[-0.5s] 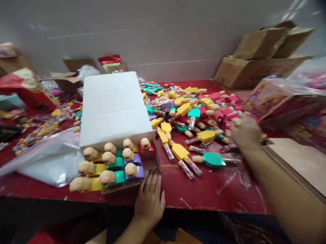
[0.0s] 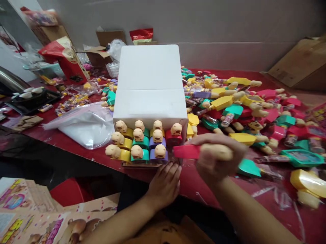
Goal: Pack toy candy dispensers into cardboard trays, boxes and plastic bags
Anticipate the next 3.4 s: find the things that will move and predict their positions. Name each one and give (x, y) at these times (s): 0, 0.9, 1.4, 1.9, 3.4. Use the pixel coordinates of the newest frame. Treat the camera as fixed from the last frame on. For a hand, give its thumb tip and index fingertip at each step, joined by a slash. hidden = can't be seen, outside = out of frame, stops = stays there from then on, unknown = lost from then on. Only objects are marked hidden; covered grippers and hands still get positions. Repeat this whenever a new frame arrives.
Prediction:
pink toy candy dispenser: (261, 132) (179, 140) (179, 140) (179, 140) hidden
pink toy candy dispenser: hidden hidden (325, 126) (197, 157) hidden
printed candy display box: (150, 95) (150, 95) (150, 95) (150, 95) (155, 208)
brown cardboard tray: (148, 163) (167, 161) (155, 161) (151, 163) hidden
left hand: (180, 181)/(181, 168) (180, 177)/(183, 165) (179, 178)/(182, 166) (177, 184)/(180, 176) (99, 230)/(103, 193)

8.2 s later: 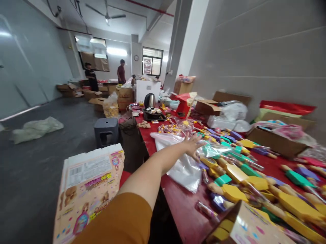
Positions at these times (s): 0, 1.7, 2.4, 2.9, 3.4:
clear plastic bag: (186, 150) hidden hidden hidden (300, 205)

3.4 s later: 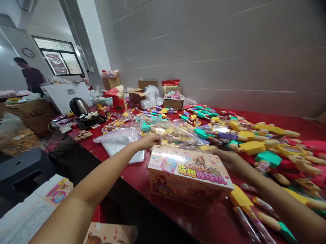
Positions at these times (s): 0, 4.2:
printed candy display box: (188, 176) (240, 220)
clear plastic bag: (176, 133) (254, 185)
left hand: (163, 145)/(161, 143) (176, 146)/(167, 140)

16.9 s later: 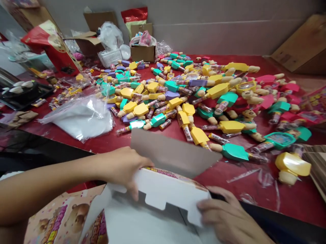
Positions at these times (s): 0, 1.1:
folding printed box blank: (160, 193) (176, 184)
left hand: (139, 199)/(153, 170) (149, 183)/(149, 176)

